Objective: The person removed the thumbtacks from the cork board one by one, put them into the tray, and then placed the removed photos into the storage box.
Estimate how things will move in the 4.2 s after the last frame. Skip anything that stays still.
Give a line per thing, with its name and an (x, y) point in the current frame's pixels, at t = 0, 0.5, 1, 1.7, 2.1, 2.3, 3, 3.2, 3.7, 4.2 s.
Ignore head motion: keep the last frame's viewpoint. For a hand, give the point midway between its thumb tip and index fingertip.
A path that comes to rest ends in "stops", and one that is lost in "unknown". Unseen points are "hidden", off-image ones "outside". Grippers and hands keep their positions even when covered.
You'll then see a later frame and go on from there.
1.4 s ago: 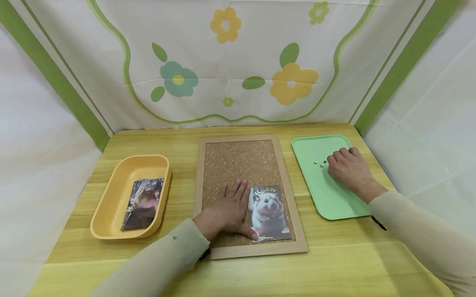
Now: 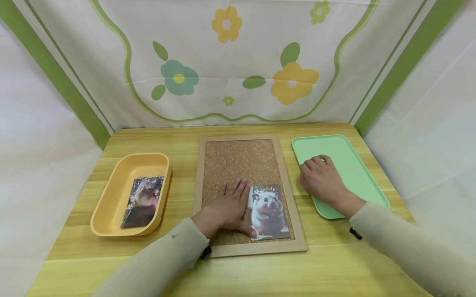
white hamster photo: (269, 212) (269, 212) (269, 212) (269, 212) (269, 212) (269, 212) (269, 211) (262, 207) (251, 198) (244, 190)
right hand: (306, 173) (276, 197) (272, 205) stops

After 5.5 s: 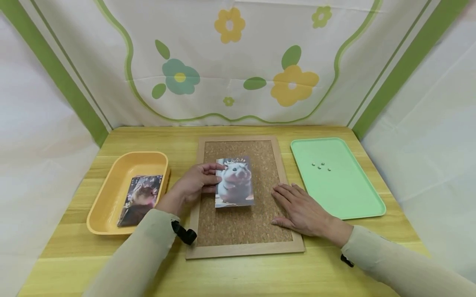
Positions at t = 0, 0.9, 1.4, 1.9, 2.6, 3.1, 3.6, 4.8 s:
white hamster photo: (234, 181) (210, 179) (185, 175) (156, 174) (130, 181) (130, 190) (136, 195) hidden
left hand: (222, 175) (198, 170) (174, 168) (143, 168) (114, 173) (119, 182) (129, 186) unknown

